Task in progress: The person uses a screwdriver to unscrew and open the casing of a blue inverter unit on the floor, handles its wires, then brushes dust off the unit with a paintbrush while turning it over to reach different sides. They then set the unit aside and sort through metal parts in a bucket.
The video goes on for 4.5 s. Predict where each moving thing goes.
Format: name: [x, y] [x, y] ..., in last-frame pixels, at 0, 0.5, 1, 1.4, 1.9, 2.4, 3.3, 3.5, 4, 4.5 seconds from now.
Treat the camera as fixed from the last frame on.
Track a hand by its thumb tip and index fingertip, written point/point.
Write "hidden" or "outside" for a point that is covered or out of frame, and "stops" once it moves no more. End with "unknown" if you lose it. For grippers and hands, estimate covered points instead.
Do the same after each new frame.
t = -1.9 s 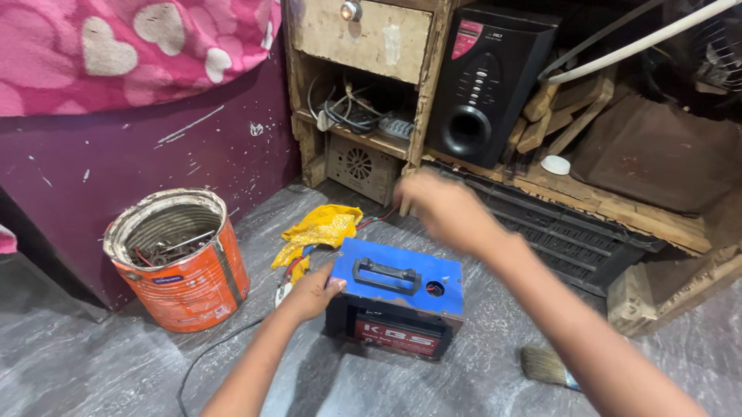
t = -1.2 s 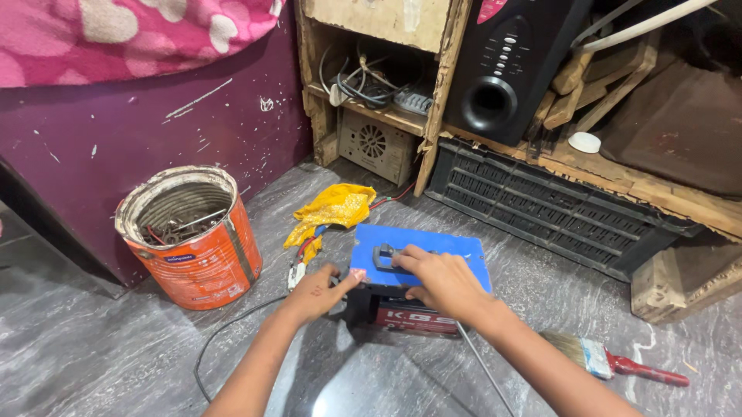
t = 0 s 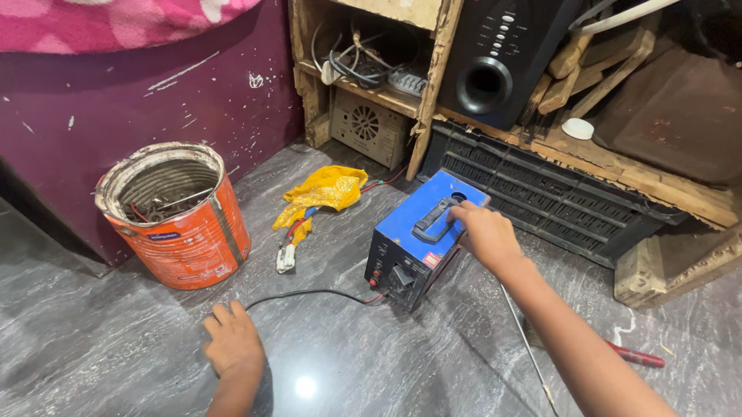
blue and black inverter unit: [424, 240] [405, 248] stops
green-handled screwdriver: [514, 313] [496, 333] [494, 347] stops
black cable: [255, 302] [284, 271] [369, 232] [333, 236] [351, 244] [333, 219] [253, 250] [250, 263] [316, 238] [246, 265]
left hand: [240, 323]/[235, 309] [276, 265]/[273, 259] [357, 172]/[360, 169] [329, 181]/[329, 180] [352, 269]/[331, 264] [285, 174]/[311, 196] [261, 265]/[276, 286] [272, 282]/[298, 294] [343, 262]/[324, 238] [369, 259]/[372, 253]
right hand: [460, 241]/[453, 223] [428, 304]/[434, 265] [331, 344]/[328, 306] [335, 292]/[321, 278] [455, 180]/[461, 168] [368, 291]/[359, 277] [396, 252]/[398, 224] [416, 221]/[396, 216] [413, 222]/[392, 209] [404, 226]/[403, 217]

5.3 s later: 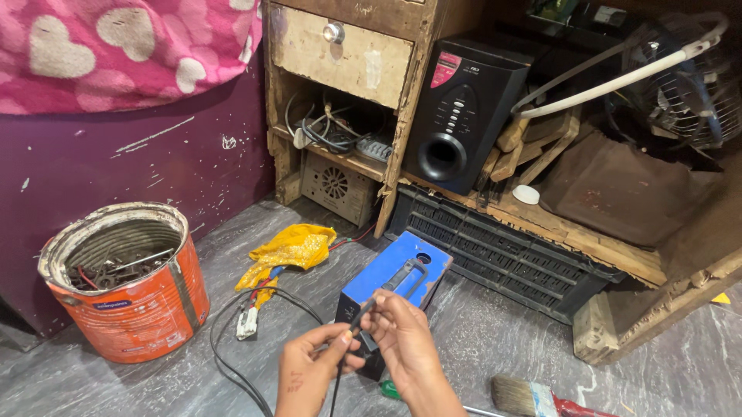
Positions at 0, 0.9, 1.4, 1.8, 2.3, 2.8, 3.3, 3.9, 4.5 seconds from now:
black cable: [216, 345] [194, 355] [194, 352] [201, 357] [191, 358] [188, 363] [187, 381] [183, 372] [188, 371]
left hand: [348, 336]/[352, 327] [355, 332]/[356, 321] [349, 328]/[351, 312] [354, 331]/[354, 312] [351, 325]/[344, 323] [339, 323]/[350, 327] [331, 326]/[338, 325] [323, 330]/[335, 330] [324, 333]/[333, 330]
right hand: [383, 297]/[374, 296] [368, 313]/[362, 320] [389, 304]/[375, 309] [361, 314]/[362, 310] [353, 330]/[357, 325] [349, 332]/[349, 331] [333, 337]/[337, 333] [331, 346]/[334, 339] [340, 339]/[341, 342]

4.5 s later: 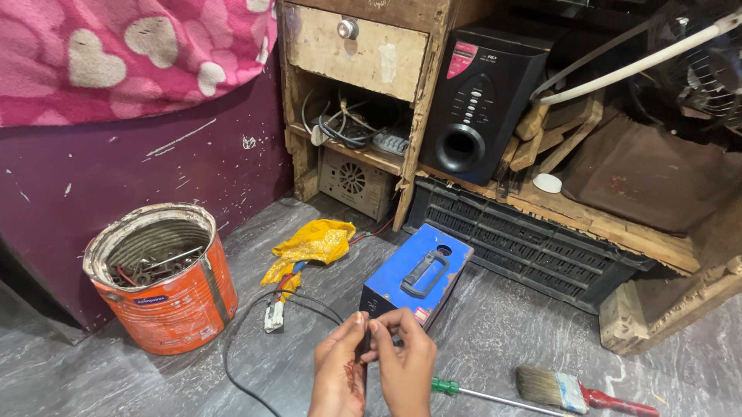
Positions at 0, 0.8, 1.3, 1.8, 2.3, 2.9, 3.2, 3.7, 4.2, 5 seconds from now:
blue and black inverter unit: [417, 283] [417, 283] [417, 283] [424, 271] [419, 294] [402, 315] [398, 317] [396, 318] [392, 319] [390, 330]
black cable: [227, 359] [232, 369] [222, 373] stops
red-handled paintbrush: [580, 394] [580, 394] [580, 394] [567, 369] [534, 307] [481, 284] [508, 236] [506, 256] [423, 325] [429, 293]
left hand: [356, 320]/[364, 317] [384, 369]/[374, 349] [365, 343]/[334, 312] [439, 307]/[402, 248] [400, 331]/[397, 267] [381, 353]/[354, 264] [399, 342]/[349, 272] [354, 286]/[345, 295] [336, 279]/[344, 287] [343, 285]/[339, 283]
right hand: [374, 324]/[374, 328] [385, 281]/[392, 283] [450, 317]/[456, 301] [566, 357]/[560, 342] [529, 325]/[539, 283] [481, 296]/[463, 266] [506, 240]/[486, 221] [502, 258]/[488, 240] [440, 341]/[399, 322] [436, 297]/[407, 272]

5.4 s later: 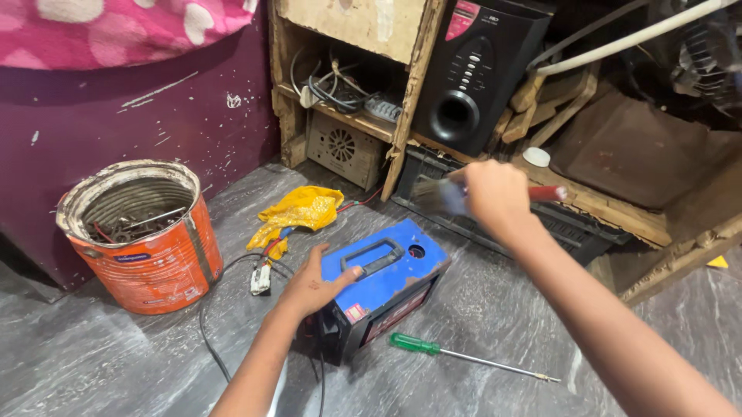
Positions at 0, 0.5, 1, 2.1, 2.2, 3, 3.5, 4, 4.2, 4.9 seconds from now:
blue and black inverter unit: [378, 285] [380, 289] [380, 287] [388, 273] [377, 276] [381, 279] [382, 284] [383, 284] [383, 284] [392, 293]
red-handled paintbrush: [470, 197] [409, 234] [411, 224] [451, 212] [421, 230] [419, 216] [448, 197] [423, 232] [423, 234] [429, 241]
left hand: [358, 274]/[324, 242] [360, 290]/[340, 248] [362, 286]/[351, 248] [382, 311]/[336, 228] [384, 311]/[326, 226] [378, 307]/[307, 246] [376, 318]/[309, 248] [381, 335]/[335, 249] [382, 329]/[346, 258] [385, 335]/[356, 274]
right hand: [464, 192]/[450, 181] [409, 233]/[394, 208] [413, 226]/[402, 202] [428, 211]/[430, 211] [401, 230]/[390, 231] [417, 225]/[401, 205] [448, 204]/[451, 179] [414, 240]/[421, 214] [418, 240]/[424, 215] [423, 248]/[431, 225]

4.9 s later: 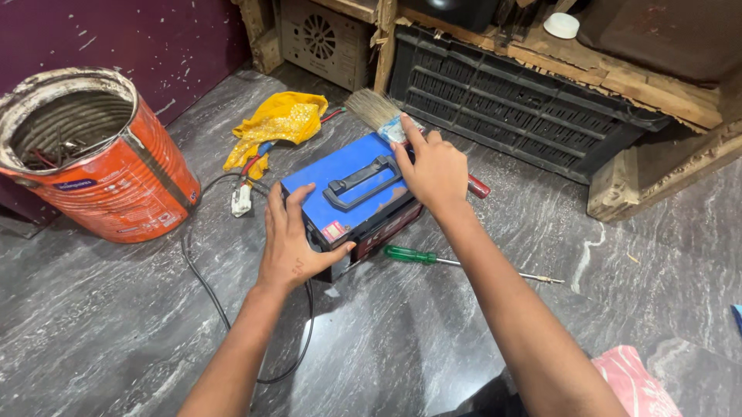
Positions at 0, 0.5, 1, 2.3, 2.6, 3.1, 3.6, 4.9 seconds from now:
blue and black inverter unit: [357, 203] [354, 192] [345, 178] [333, 156] [324, 154] [329, 158] [331, 163] [328, 166]
red-handled paintbrush: [402, 137] [398, 122] [375, 106] [366, 86] [388, 68] [398, 254] [342, 228] [352, 218]
left hand: [351, 249]/[307, 183] [348, 232]/[303, 168] [301, 184]/[280, 136] [281, 121]/[265, 110] [281, 125]/[261, 110] [279, 124]/[260, 111] [281, 128]/[264, 115] [276, 132]/[259, 117]
right hand: [395, 147]/[405, 116] [388, 131]/[395, 104] [360, 108]/[376, 101] [352, 98]/[372, 90] [391, 83]/[395, 57] [408, 253]/[391, 245] [345, 242]/[343, 225] [352, 220]/[338, 181]

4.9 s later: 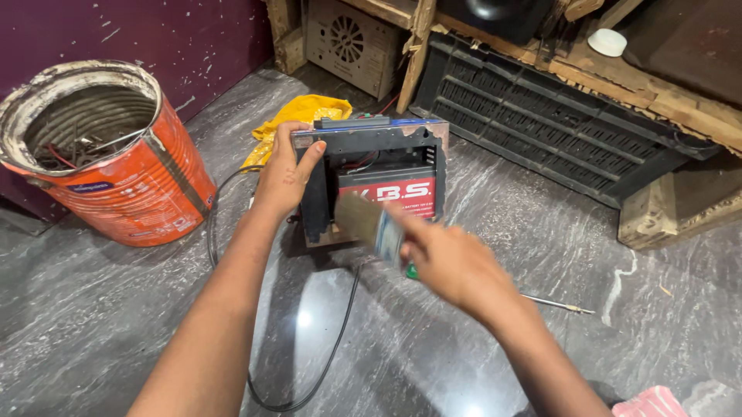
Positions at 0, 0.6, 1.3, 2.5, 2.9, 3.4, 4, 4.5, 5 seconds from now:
blue and black inverter unit: [373, 182] [368, 181] [373, 178] [371, 176] [370, 177] [368, 175] [369, 175] [371, 178] [362, 198]
red-handled paintbrush: [403, 243] [414, 196] [350, 265] [420, 279] [440, 247] [456, 202] [453, 164] [457, 164] [443, 145]
left hand: [321, 142]/[301, 125] [321, 139]/[302, 123] [315, 141]/[297, 123] [316, 136]/[298, 121] [315, 140]/[299, 124] [315, 137]/[298, 121] [317, 142]/[299, 121] [318, 148]/[299, 124] [301, 201]/[290, 160]
right hand: [404, 245]/[389, 201] [423, 215]/[412, 165] [363, 270]/[313, 230] [432, 282]/[409, 263] [439, 245]/[430, 238] [457, 221]/[455, 184] [441, 171]/[436, 161] [467, 182]/[443, 149] [439, 158]/[448, 124]

